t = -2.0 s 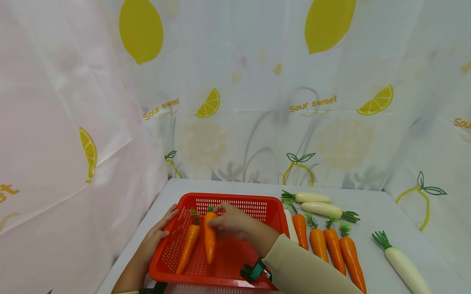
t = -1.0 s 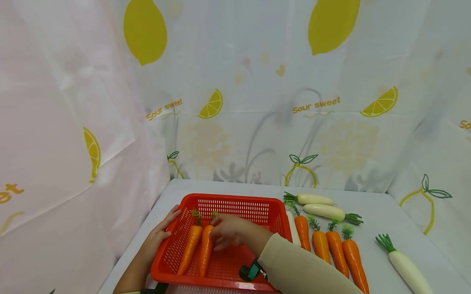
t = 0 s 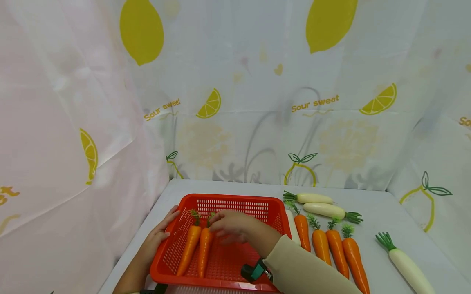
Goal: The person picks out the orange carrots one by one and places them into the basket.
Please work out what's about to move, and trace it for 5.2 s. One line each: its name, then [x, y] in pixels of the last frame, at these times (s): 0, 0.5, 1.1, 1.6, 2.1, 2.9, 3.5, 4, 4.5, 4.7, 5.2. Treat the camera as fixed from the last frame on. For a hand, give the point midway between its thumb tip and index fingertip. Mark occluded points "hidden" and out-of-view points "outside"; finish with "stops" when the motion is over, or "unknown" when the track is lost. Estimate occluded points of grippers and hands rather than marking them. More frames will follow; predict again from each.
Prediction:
right hand: [204, 228] [209, 220] [227, 226] [244, 226] [261, 225] [290, 223] [310, 228] [330, 233] [346, 238] [350, 241] [351, 249]

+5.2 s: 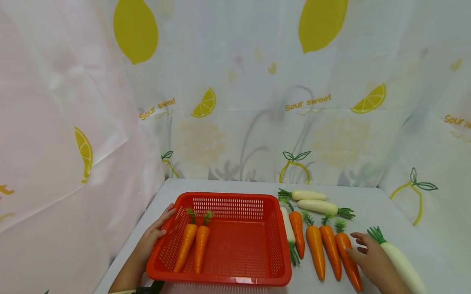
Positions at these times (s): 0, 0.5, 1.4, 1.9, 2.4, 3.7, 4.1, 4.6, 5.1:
orange toy carrot: [348, 258] [348, 258] [353, 258] [355, 258] [355, 255] [335, 242] [322, 236] [306, 231] [294, 229]
right hand: [343, 243] [341, 246] [345, 249] [348, 249] [348, 243] [329, 226] [317, 220] [299, 216] [286, 212]

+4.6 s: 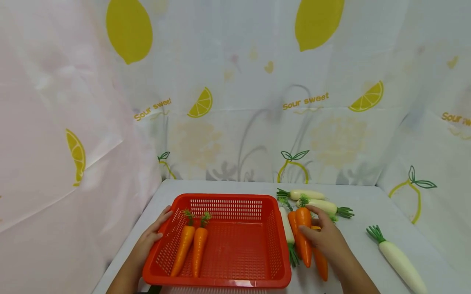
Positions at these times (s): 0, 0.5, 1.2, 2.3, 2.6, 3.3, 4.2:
orange toy carrot: [305, 233] [293, 230] [275, 228] [255, 218] [247, 215] [228, 217] [214, 231]
right hand: [298, 216] [285, 213] [266, 209] [246, 201] [238, 200] [221, 203] [206, 217]

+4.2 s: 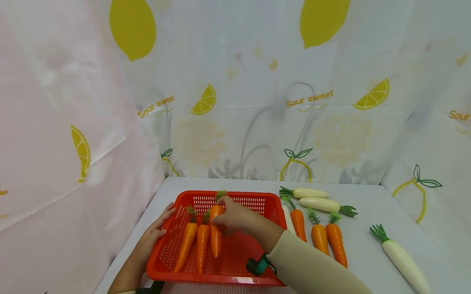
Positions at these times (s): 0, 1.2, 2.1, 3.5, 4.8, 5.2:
orange toy carrot: [216, 228] [214, 246] stops
right hand: [209, 214] [212, 232] [212, 221] [252, 210] [298, 214] [306, 218]

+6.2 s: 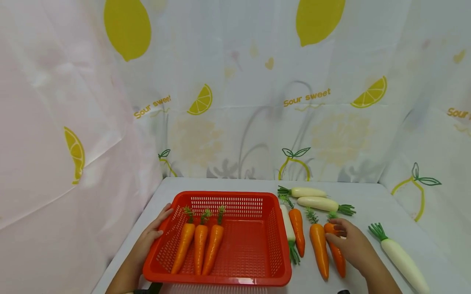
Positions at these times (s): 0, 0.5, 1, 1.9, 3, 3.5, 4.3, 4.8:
orange toy carrot: [335, 247] [335, 247] [336, 247] [339, 246] [330, 240] [321, 236] [310, 230] [302, 225]
right hand: [323, 228] [328, 233] [328, 235] [333, 236] [326, 228] [318, 224] [305, 218] [299, 212]

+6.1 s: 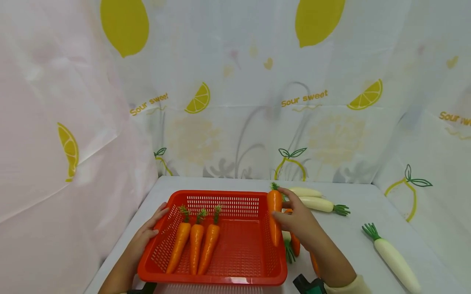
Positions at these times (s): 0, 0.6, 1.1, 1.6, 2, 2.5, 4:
orange toy carrot: [275, 215] [260, 215] [255, 209] [247, 208] [237, 208] [227, 215] [222, 246]
right hand: [271, 200] [256, 199] [251, 195] [244, 194] [234, 196] [222, 202] [222, 225]

